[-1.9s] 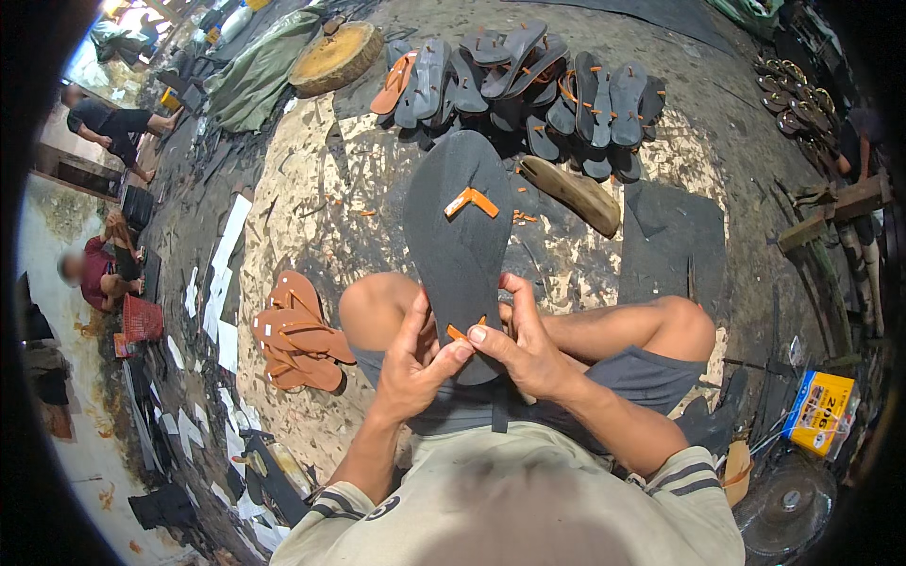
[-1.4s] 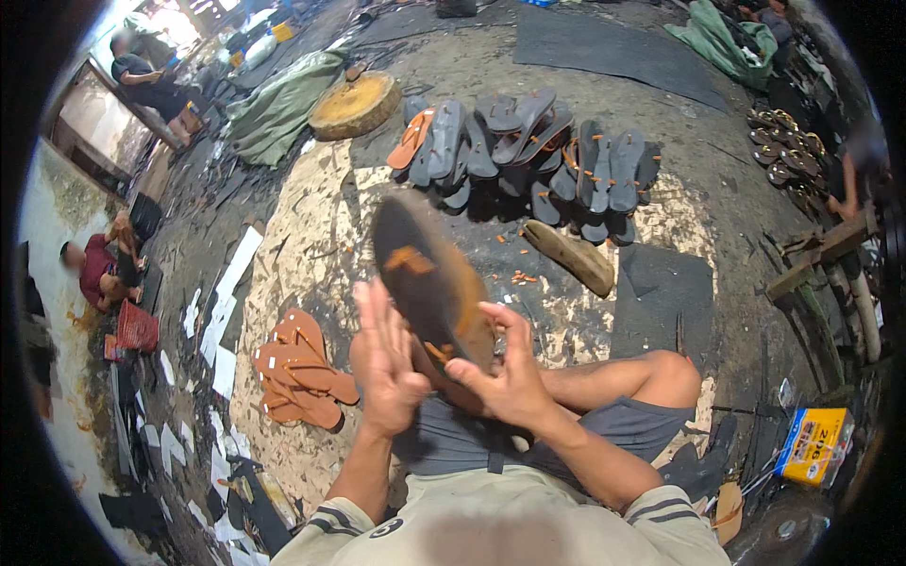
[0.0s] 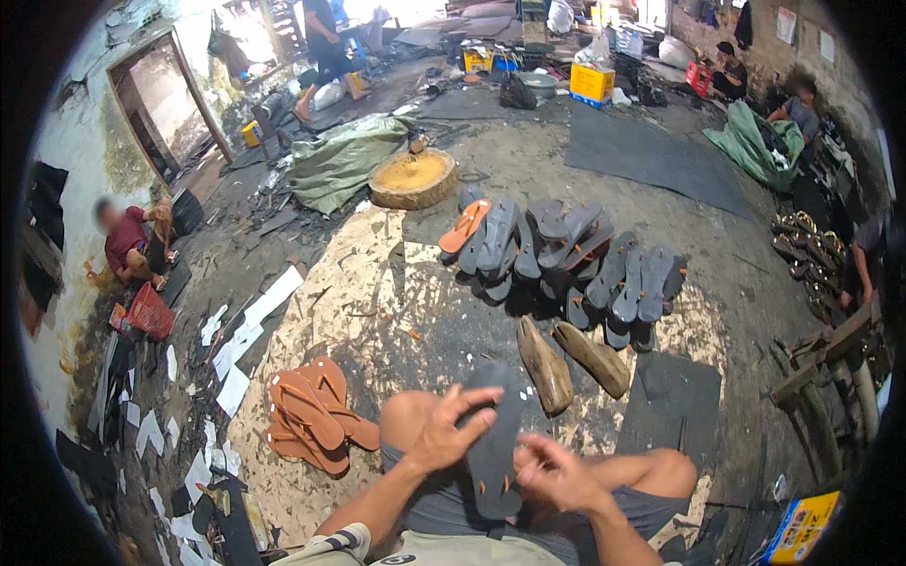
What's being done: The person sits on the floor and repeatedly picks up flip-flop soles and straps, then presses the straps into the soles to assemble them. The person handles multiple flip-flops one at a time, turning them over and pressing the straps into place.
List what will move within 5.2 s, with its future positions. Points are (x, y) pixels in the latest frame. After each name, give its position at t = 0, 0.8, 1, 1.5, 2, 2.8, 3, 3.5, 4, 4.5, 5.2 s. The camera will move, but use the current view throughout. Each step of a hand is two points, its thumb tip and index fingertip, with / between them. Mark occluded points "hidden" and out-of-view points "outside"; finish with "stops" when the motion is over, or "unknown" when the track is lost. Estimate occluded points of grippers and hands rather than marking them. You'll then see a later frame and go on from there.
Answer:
orange flip-flop with black sole: (493, 439) (496, 398) (453, 386) (422, 343) (433, 358) (511, 448) (502, 476) (487, 449) (514, 381) (509, 358) hidden
wooden shoe last: (544, 365) (544, 365) (542, 363) (510, 384) (485, 417) (496, 460) (489, 480) (469, 466) hidden hidden (528, 381)
left hand: (494, 419)/(497, 387) (518, 449)/(486, 391) (456, 419)/(459, 400) (408, 363)/(416, 370) (347, 317)/(388, 287) (460, 484)/(439, 436) (446, 514)/(437, 462) (428, 499)/(430, 431) (490, 434)/(484, 394) (511, 451)/(469, 377) (236, 397)/(234, 392)
right hand: (517, 470)/(517, 441) (544, 371)/(526, 368) (546, 371)/(574, 361) (534, 437)/(534, 401) (485, 470)/(511, 422) (526, 478)/(509, 482) (520, 512)/(502, 536) (551, 497)/(518, 526) (515, 467)/(539, 410) (505, 437)/(530, 397) (540, 355)/(548, 350)

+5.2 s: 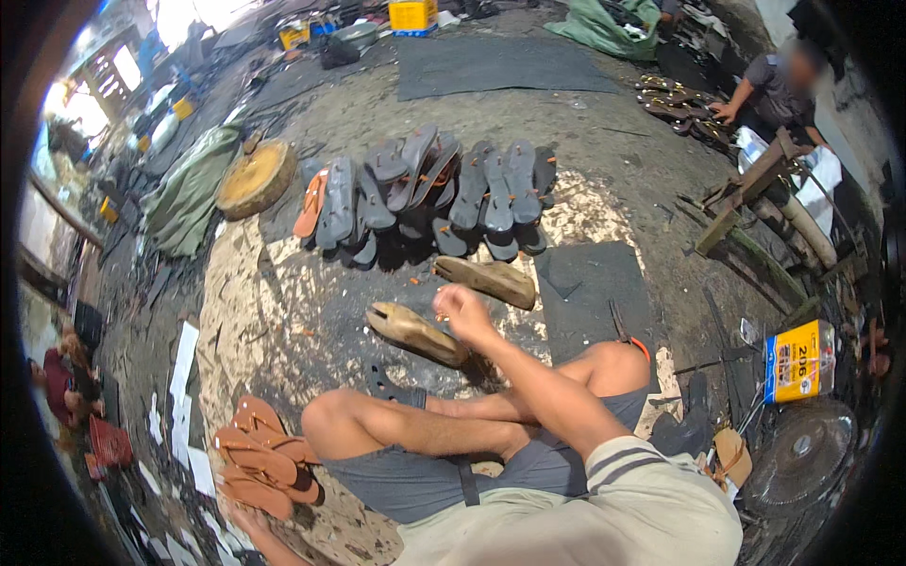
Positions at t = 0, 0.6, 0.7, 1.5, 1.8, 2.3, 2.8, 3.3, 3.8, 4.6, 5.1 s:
orange flip-flop with black sole: (521, 181) (406, 267) (376, 376) (433, 441) (350, 400) (301, 364) (290, 338) (274, 410) (358, 370) (377, 311) (359, 301)
wooden shoe last: (416, 334) (416, 334) (416, 334) (416, 334) (411, 336) (425, 318) (349, 392) (308, 428) (360, 404) hidden hidden
left hand: (203, 478)/(200, 474) (303, 372)/(293, 344) (356, 357)/(320, 318) (436, 433)/(383, 393) (380, 421)/(340, 382) (307, 390)/(306, 370) (346, 397)/(321, 373) (217, 354)/(233, 307) (419, 416)/(350, 377) (374, 383)/(374, 333) (406, 395)/(365, 340)
right hand: (431, 300)/(437, 290) (454, 323)/(447, 315) (437, 425)/(428, 400) (436, 415)/(427, 396) (406, 312)/(425, 288) (454, 351)/(444, 319) (401, 433)/(402, 378) (404, 463)/(410, 406) (404, 400)/(405, 338) (431, 404)/(436, 330) (404, 392)/(411, 332)

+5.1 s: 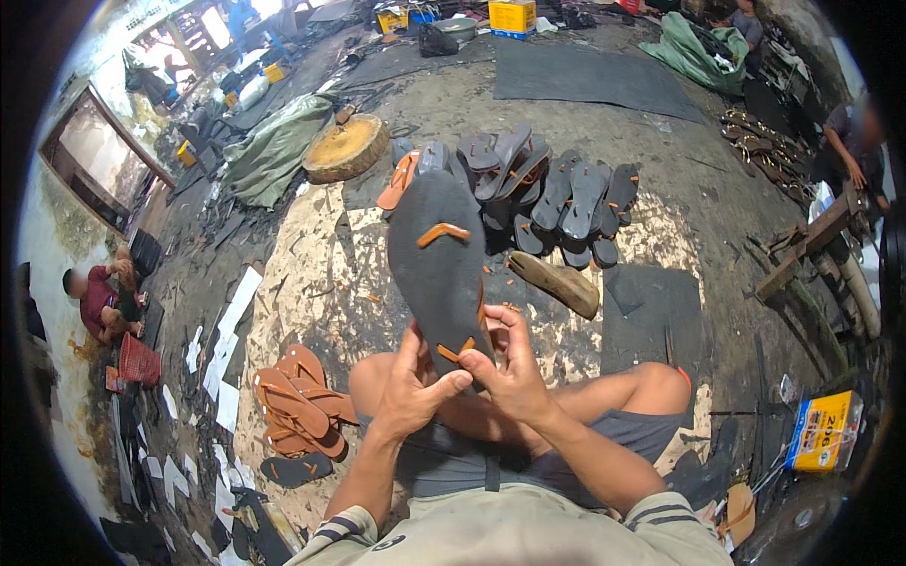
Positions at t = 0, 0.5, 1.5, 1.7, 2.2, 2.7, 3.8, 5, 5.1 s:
orange flip-flop with black sole: (440, 269) (265, 360) hidden hidden (315, 498) stops
orange flip-flop with black sole: (585, 198) (585, 198) (458, 331) (441, 356) (485, 435) (485, 343) (393, 291) (472, 312) (477, 300)
wooden shoe last: hidden (425, 327) (496, 321) stops
wooden shoe last: (555, 283) (555, 283) (555, 283) (555, 283) (555, 283) (555, 283) (451, 340) (441, 344) (445, 345)
left hand: (464, 364)/(436, 308) (225, 343)/(235, 327) (443, 335)/(429, 296) (420, 346)/(403, 311) (485, 427)/(470, 412) (499, 399)/(468, 337) (394, 341)/(384, 295) (421, 350)/(445, 286) (443, 347)/(439, 296)
right hand: (463, 361)/(480, 310) (443, 349)/(452, 324) (496, 406)/(495, 374) (486, 429)/(477, 393) (487, 418)/(484, 394) (511, 327)/(505, 323) (476, 395)/(495, 345) (514, 395)/(469, 364) (502, 393)/(499, 342)

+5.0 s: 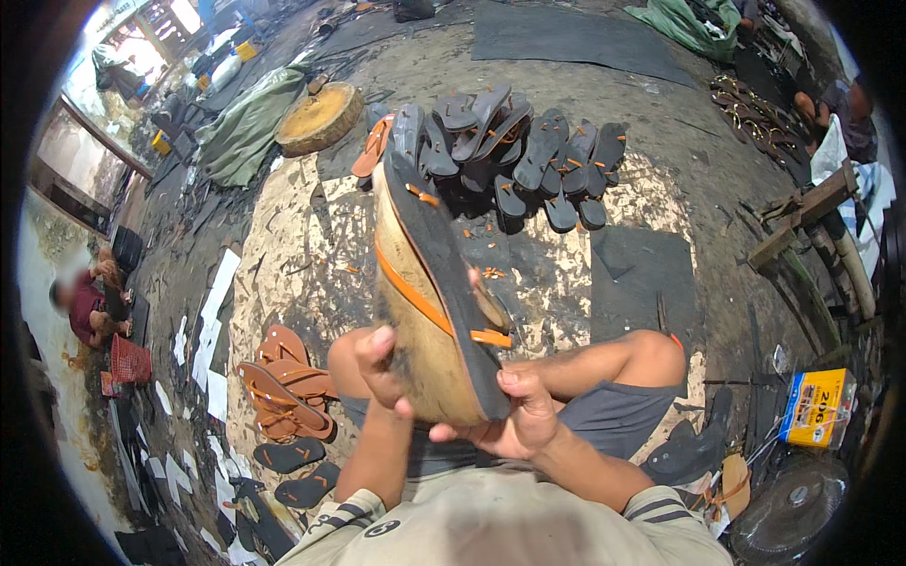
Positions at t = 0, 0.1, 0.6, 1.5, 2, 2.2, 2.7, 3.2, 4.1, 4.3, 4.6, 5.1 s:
orange flip-flop with black sole: (446, 283) (453, 269) (437, 266) (286, 451) stops
orange flip-flop with black sole: hidden hidden hidden (579, 158) (585, 149) (467, 257) (474, 407) (472, 331) (381, 268) (344, 297) (358, 305) (457, 296)
wooden shoe last: (490, 304) (490, 304) (490, 304) (490, 304) (490, 304) (490, 304) (490, 304) (490, 304) (425, 291) (403, 318) (401, 313) (407, 330)
wooden shoe last: (418, 318) (423, 318) (460, 294) (518, 255) stops
left hand: (392, 328)/(419, 254) (418, 322)/(414, 266) (471, 361)/(413, 289) (235, 441)/(230, 438) (279, 329)/(272, 306) (430, 261)/(406, 217) (478, 405)/(473, 385) (490, 394)/(437, 323) (403, 327)/(392, 292) (272, 255)/(306, 208) (316, 261)/(340, 228) (365, 371)/(393, 294)
right hand: (498, 372)/(449, 339) (485, 370)/(481, 312) (467, 343)/(476, 295) (565, 201)/(571, 205) (590, 200)/(580, 195) (525, 333)/(516, 320) (489, 384)/(479, 366) (494, 315)/(488, 302) (448, 362)/(466, 310) (437, 390)/(456, 331) (435, 375)/(457, 325) (508, 371)/(456, 372)

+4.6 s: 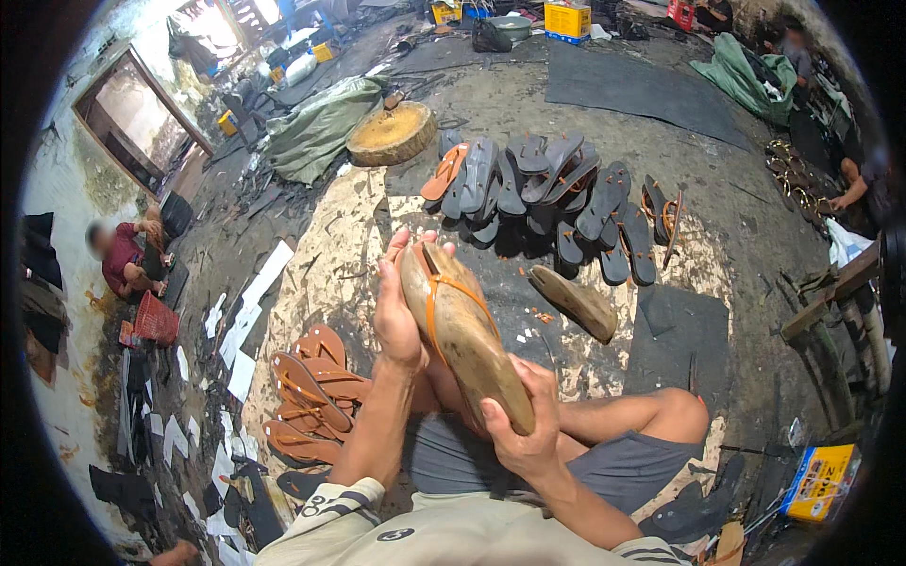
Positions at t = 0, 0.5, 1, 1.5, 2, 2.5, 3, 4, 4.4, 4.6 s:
orange flip-flop with black sole: (425, 323) (521, 330) (490, 294) (504, 284) (350, 289) (284, 436) (288, 432) (300, 424) stops
orange flip-flop with black sole: hidden hidden hidden hidden hidden (605, 198) (614, 216) (517, 443) (526, 350) (472, 359)
wooden shoe last: (467, 337) (465, 353) (436, 347) (411, 341) (388, 336) (544, 305) stops
left hand: (390, 273)/(415, 247) (424, 384)/(456, 318) (461, 358)/(462, 314) (491, 379)/(466, 323) (339, 328)/(372, 304) (243, 424)/(236, 422) (335, 324)/(338, 307) (508, 442)/(505, 424) (531, 418)/(502, 350) (478, 391)/(468, 355)
right hand: (480, 400)/(512, 357) (549, 407)/(498, 401) (493, 395)/(516, 338) (505, 368)/(528, 329) (450, 381)/(463, 340) (556, 257)/(553, 264) (600, 260)/(590, 254) (527, 428)/(527, 399) (545, 340)/(544, 329) (591, 281)/(594, 281)

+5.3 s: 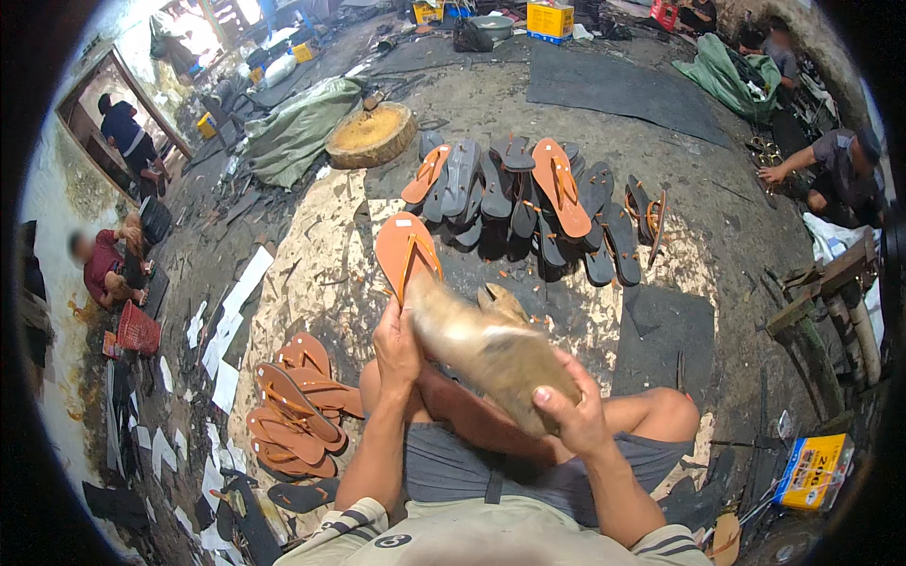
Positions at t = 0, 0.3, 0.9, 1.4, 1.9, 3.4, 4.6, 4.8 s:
orange flip-flop with black sole: (408, 269) (416, 295) (431, 327) (456, 350) (496, 354) (272, 434) (309, 431) (309, 431)
wooden shoe last: (488, 351) (470, 341) (460, 339) (485, 365) (458, 381) (574, 333) stops
left hand: (408, 304)/(410, 292) (432, 361)/(436, 332) (441, 322)/(406, 283) (506, 416)/(453, 360) (431, 420)/(452, 332) (226, 416)/(216, 408) (498, 431)/(494, 405) (500, 405)/(477, 359)
right hand: (534, 394)/(540, 347) (490, 404)/(513, 354) (466, 413)/(497, 372) (509, 374)/(505, 350) (533, 435)/(463, 434) (577, 272)/(585, 277) (510, 418)/(510, 396) (515, 403)/(514, 379)

